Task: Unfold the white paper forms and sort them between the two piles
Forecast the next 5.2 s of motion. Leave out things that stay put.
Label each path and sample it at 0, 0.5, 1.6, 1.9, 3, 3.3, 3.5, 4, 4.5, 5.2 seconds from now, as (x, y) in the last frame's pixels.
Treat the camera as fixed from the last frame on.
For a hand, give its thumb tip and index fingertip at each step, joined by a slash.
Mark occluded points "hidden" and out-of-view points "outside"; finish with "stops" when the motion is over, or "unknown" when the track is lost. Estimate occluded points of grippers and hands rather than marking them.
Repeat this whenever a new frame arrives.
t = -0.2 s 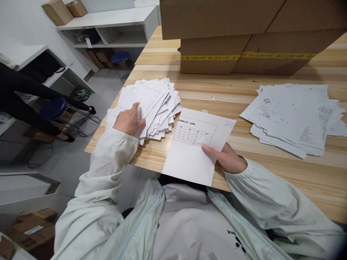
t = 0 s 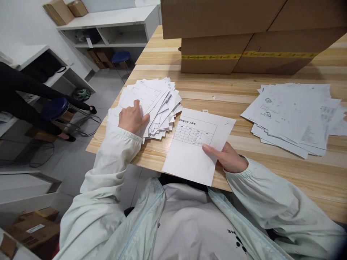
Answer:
left hand: (145, 115)/(137, 103) (135, 112)/(136, 109) (173, 136)/(168, 124) (188, 144)/(182, 125) (132, 136)/(132, 131) (136, 135)/(137, 120) (138, 134)/(137, 119) (138, 130)/(138, 120) (135, 128)/(138, 120) (135, 130)/(138, 119)
right hand: (203, 145)/(197, 132) (203, 146)/(195, 135) (205, 144)/(200, 140) (201, 149)/(201, 127) (208, 141)/(204, 134) stops

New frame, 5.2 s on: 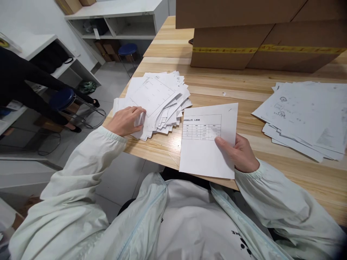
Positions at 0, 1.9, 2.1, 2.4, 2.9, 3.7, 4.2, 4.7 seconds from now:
white form with small table: (208, 141) (183, 136) (181, 134) (197, 141) (203, 145) (208, 114) hidden hidden
white voucher form with border: (152, 97) (218, 146) (215, 145) (339, 157) (263, 150) (215, 152) (232, 144) (236, 141)
left hand: (141, 123)/(145, 112) (194, 144)/(190, 136) (191, 141)/(189, 135) (183, 133)/(185, 131) (187, 132)/(192, 134) (202, 139)/(209, 140) (217, 143)/(212, 136) (230, 141)/(220, 138)

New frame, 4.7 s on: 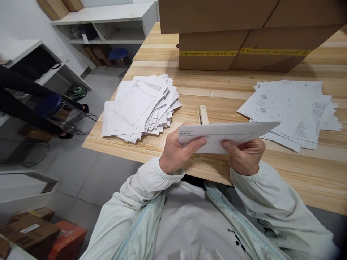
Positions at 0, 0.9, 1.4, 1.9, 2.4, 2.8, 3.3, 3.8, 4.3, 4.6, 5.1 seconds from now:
white voucher form with border: (220, 137) (233, 149) (224, 160) (222, 156) (219, 162) (208, 161) (242, 135) (281, 106) stops
white voucher form with border: (137, 103) (137, 103) (137, 103) (137, 103) (137, 103) (137, 103) (137, 103) (137, 103) (137, 103) (138, 101) (168, 118)
left hand: (211, 137)/(205, 135) (204, 146)/(192, 127) (202, 144)/(202, 138) (200, 143)/(204, 138) (201, 141)/(201, 135) (187, 149)/(188, 151) (148, 117)/(146, 110) (138, 125)/(135, 111) (137, 126)/(133, 112) (133, 123)/(134, 114) (167, 141)/(169, 144)
right hand: (220, 140)/(225, 136) (244, 145)/(250, 136) (236, 141)/(240, 128) (249, 126)/(253, 114) (182, 103)/(182, 101) (225, 118)/(226, 105) unknown

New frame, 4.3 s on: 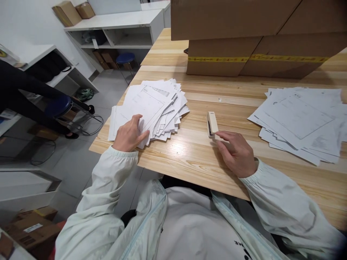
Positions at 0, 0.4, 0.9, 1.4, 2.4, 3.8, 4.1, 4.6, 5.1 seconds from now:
white voucher form with border: (147, 105) (147, 106) (180, 126) (193, 145) (202, 135) (211, 137) (209, 139) (215, 149) (211, 148)
white form with blank back: (117, 121) (117, 121) (117, 121) (117, 121) (102, 119) (141, 109) (147, 117) stops
left hand: (145, 130)/(141, 116) (141, 127)/(141, 118) (176, 148)/(177, 151) (191, 164)/(189, 154) (148, 127)/(147, 119) (125, 84)/(123, 96) (163, 118)/(144, 93) (199, 141)/(186, 114) unknown
right hand: (219, 143)/(215, 134) (223, 141)/(220, 131) (207, 150)/(201, 135) (204, 147)/(203, 148) (217, 141)/(212, 136) (231, 136)/(222, 130) (231, 136)/(219, 132) (227, 137)/(236, 118) (225, 139)/(242, 116)

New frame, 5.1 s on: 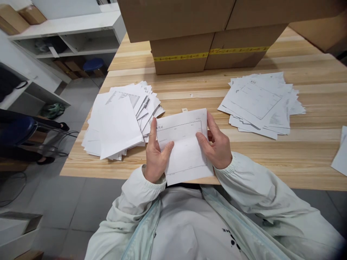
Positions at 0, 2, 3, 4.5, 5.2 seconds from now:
white voucher form with border: (184, 147) (208, 143) (223, 129) (219, 121) (223, 122)
white form with dense text: hidden (180, 138) (172, 131) hidden (165, 146)
right hand: (198, 134)/(207, 110) (197, 136)/(197, 137) (207, 141)/(218, 128) (211, 136)/(214, 132) (229, 139)/(231, 128)

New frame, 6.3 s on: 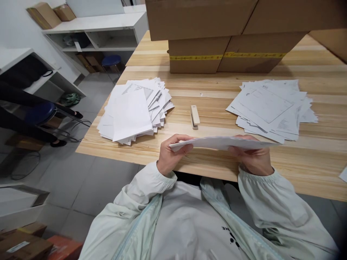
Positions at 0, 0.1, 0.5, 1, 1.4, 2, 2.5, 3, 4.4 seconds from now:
white voucher form with border: (218, 142) (217, 145) (220, 143) (223, 173) (214, 160) (218, 156) (216, 162) (201, 152) (268, 111)
white form with blank back: (132, 115) (132, 115) (132, 115) (132, 115) (132, 115) (132, 115) (132, 115) (132, 115) (195, 142)
left hand: (195, 145)/(190, 142) (194, 145)/(188, 143) (197, 146)/(191, 142) (201, 155)/(203, 155) (202, 152)/(197, 138) (200, 149)/(208, 142) (201, 148)/(207, 140) (185, 153)/(191, 147) (195, 170)/(194, 160)
right hand: (225, 149)/(231, 143) (226, 149)/(232, 143) (224, 149)/(232, 141) (267, 142)/(242, 117) (217, 133)/(220, 139) (228, 119)/(226, 114) (174, 106)/(173, 107) (229, 126)/(222, 122) (202, 133)/(198, 134)

